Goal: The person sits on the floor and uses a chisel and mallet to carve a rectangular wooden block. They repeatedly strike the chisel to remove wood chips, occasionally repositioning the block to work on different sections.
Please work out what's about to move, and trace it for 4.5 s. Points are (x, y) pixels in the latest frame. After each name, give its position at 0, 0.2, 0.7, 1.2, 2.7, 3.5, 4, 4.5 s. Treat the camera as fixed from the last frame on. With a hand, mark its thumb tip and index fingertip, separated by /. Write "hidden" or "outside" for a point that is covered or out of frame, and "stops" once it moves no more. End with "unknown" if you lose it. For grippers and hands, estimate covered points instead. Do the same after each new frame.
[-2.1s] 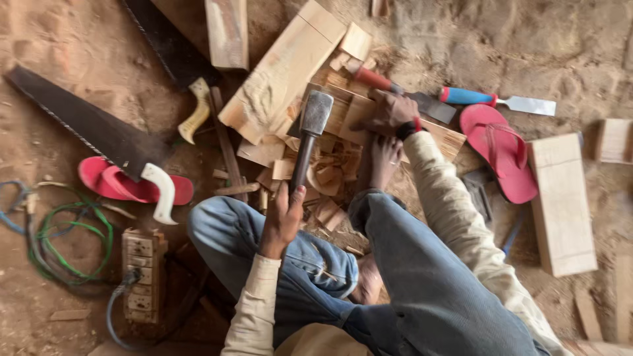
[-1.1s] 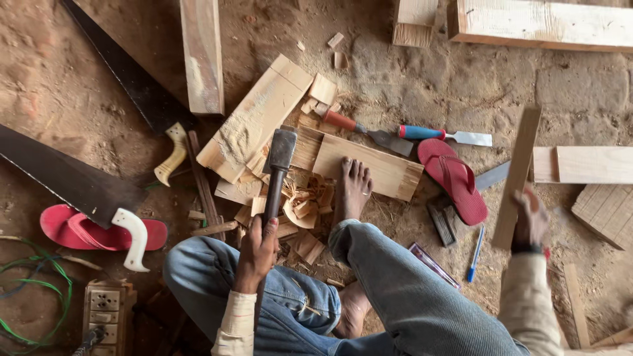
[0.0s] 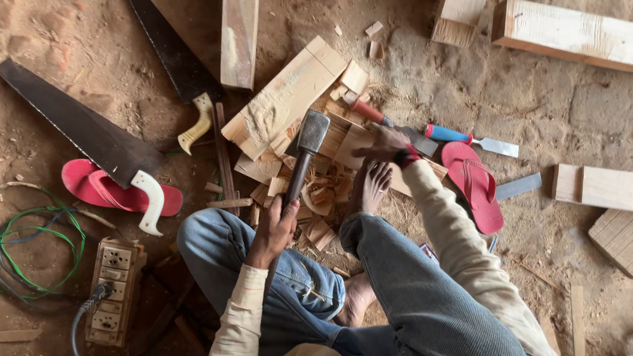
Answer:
long-handled metal adze hammer: (300, 173) (298, 171) (333, 116) (322, 84) (321, 165) (334, 118) (325, 115) (332, 121)
left hand: (296, 202)/(295, 209) (296, 199)/(296, 207) (314, 175)/(310, 181) (298, 150)/(307, 152) (314, 196)/(312, 202) (314, 177)/(315, 184) (313, 165)/(318, 173) (319, 169)/(321, 179)
right hand: (353, 154)/(370, 124) (350, 162)/(372, 147) (346, 163)/(372, 151) (342, 161)/(369, 147) (348, 157)/(372, 140) (346, 162)/(373, 149) stops

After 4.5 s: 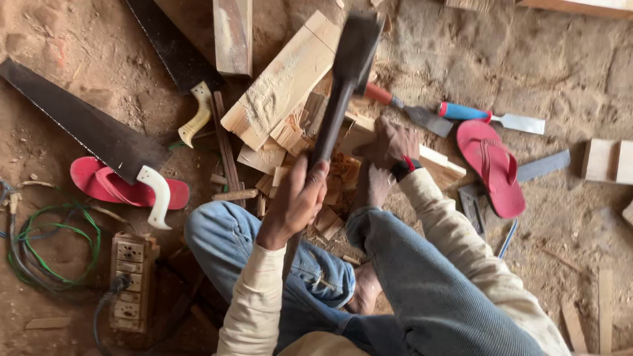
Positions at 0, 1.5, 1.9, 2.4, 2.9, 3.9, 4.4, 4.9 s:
long-handled metal adze hammer: (334, 114) (344, 131) (330, 111) (314, 115) (320, 124) (319, 128) (335, 137) (332, 145)
left hand: (323, 166)/(325, 175) (329, 176)/(326, 183) (314, 175)/(320, 180) (302, 174)/(311, 180) (309, 177)/(315, 181) (315, 161)/(325, 171) (325, 172)/(326, 182) (323, 175)/(322, 184)

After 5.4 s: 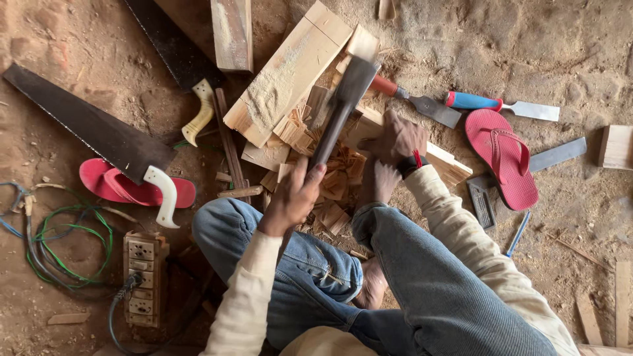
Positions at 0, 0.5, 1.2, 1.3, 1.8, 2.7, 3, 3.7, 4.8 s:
long-handled metal adze hammer: (334, 129) (337, 107) (323, 142) (324, 140) (318, 142) (315, 152) (310, 146) (330, 108) (330, 120)
left hand: (322, 160)/(324, 166) (317, 161)/(320, 168) (312, 164)/(312, 172) (309, 168)/(310, 176) (310, 166)/(309, 174) (306, 186)/(306, 190) (307, 185)/(308, 190) (322, 162)/(321, 162) (327, 163)/(324, 167)

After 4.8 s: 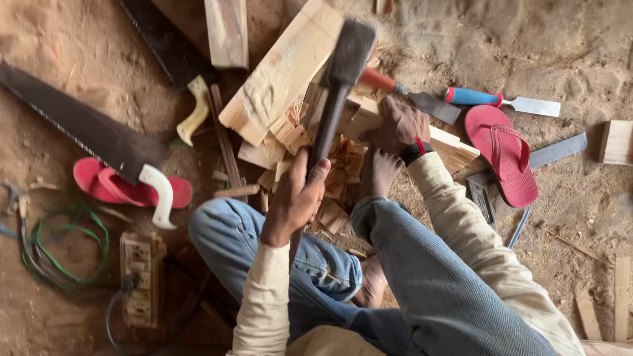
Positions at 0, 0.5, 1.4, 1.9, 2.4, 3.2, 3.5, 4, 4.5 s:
long-handled metal adze hammer: (329, 119) (329, 136) (334, 107) (290, 151) (292, 151) (300, 153) stops
wooden block with notched ends: (403, 132) (402, 132) (401, 132) (399, 120) (401, 123) (416, 137) (418, 147) stops
left hand: (327, 164)/(324, 167) (324, 168)/(324, 171) (325, 158)/(330, 155) (298, 183)/(297, 189) (297, 183)/(292, 189) (307, 178)/(302, 186) stops
right hand: (361, 139)/(388, 115) (361, 139)/(386, 115) (360, 139)/(388, 117) (365, 125)/(380, 92) (341, 115)/(346, 83) (461, 172)/(464, 157) (462, 193)/(469, 178) (465, 198)/(486, 93) (470, 200)/(486, 88)

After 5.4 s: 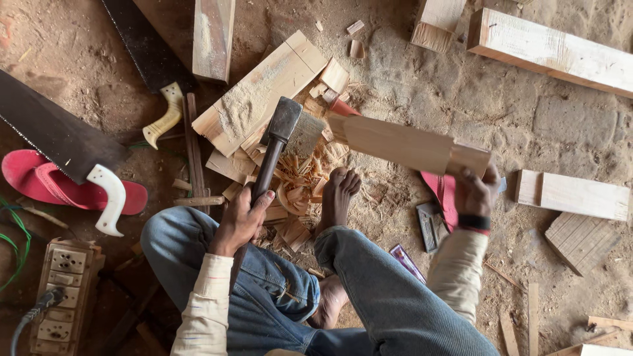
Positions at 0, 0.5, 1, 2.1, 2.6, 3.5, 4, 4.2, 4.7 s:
long-handled metal adze hammer: (267, 168) (269, 166) (270, 162) (272, 158) (305, 135) (299, 91) (322, 89) (314, 136) (313, 138)
wooden block with notched ends: (405, 146) (399, 176) (378, 164) (354, 150) (359, 154) stops
left hand: (271, 195)/(265, 202) (273, 195)/(268, 201) (274, 189)/(268, 197) (273, 186)/(271, 190) (302, 165)/(303, 171) (293, 151)/(299, 151) (307, 151)/(306, 150) (310, 157)/(307, 159) (304, 158)/(304, 160)
right hand: (469, 173)/(474, 159) (461, 197)/(459, 198) (367, 131)/(371, 129) (331, 158)/(357, 149) stops

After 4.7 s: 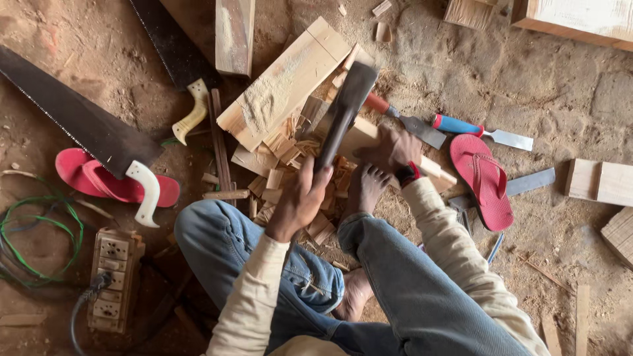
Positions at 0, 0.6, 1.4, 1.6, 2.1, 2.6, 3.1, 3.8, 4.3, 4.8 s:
long-handled metal adze hammer: (334, 136) (332, 145) (337, 124) (339, 120) (341, 111) (338, 98) (338, 108) (326, 134) (306, 154) (289, 157)
wooden block with notched ends: (386, 151) (386, 150) (383, 145) (386, 149) (385, 149) (386, 149) (386, 150) (385, 149) (386, 149) (370, 146)
left hand: (325, 158)/(325, 159) (323, 171)/(322, 167) (321, 165)/(318, 166) (323, 165)/(320, 164) (321, 162)/(320, 159) (317, 156)/(317, 155) (322, 153)/(320, 159) (314, 167)/(316, 167) (298, 183)/(294, 188) (286, 185)/(278, 187)
right hand: (355, 154)/(381, 144) (355, 154)/(380, 141) (355, 151)/(384, 139) (356, 151)/(381, 138) (355, 152)/(383, 142) (354, 151)/(382, 140) (354, 153)/(382, 143) (352, 153)/(379, 141) (355, 150)/(380, 136) (397, 165)/(421, 148)

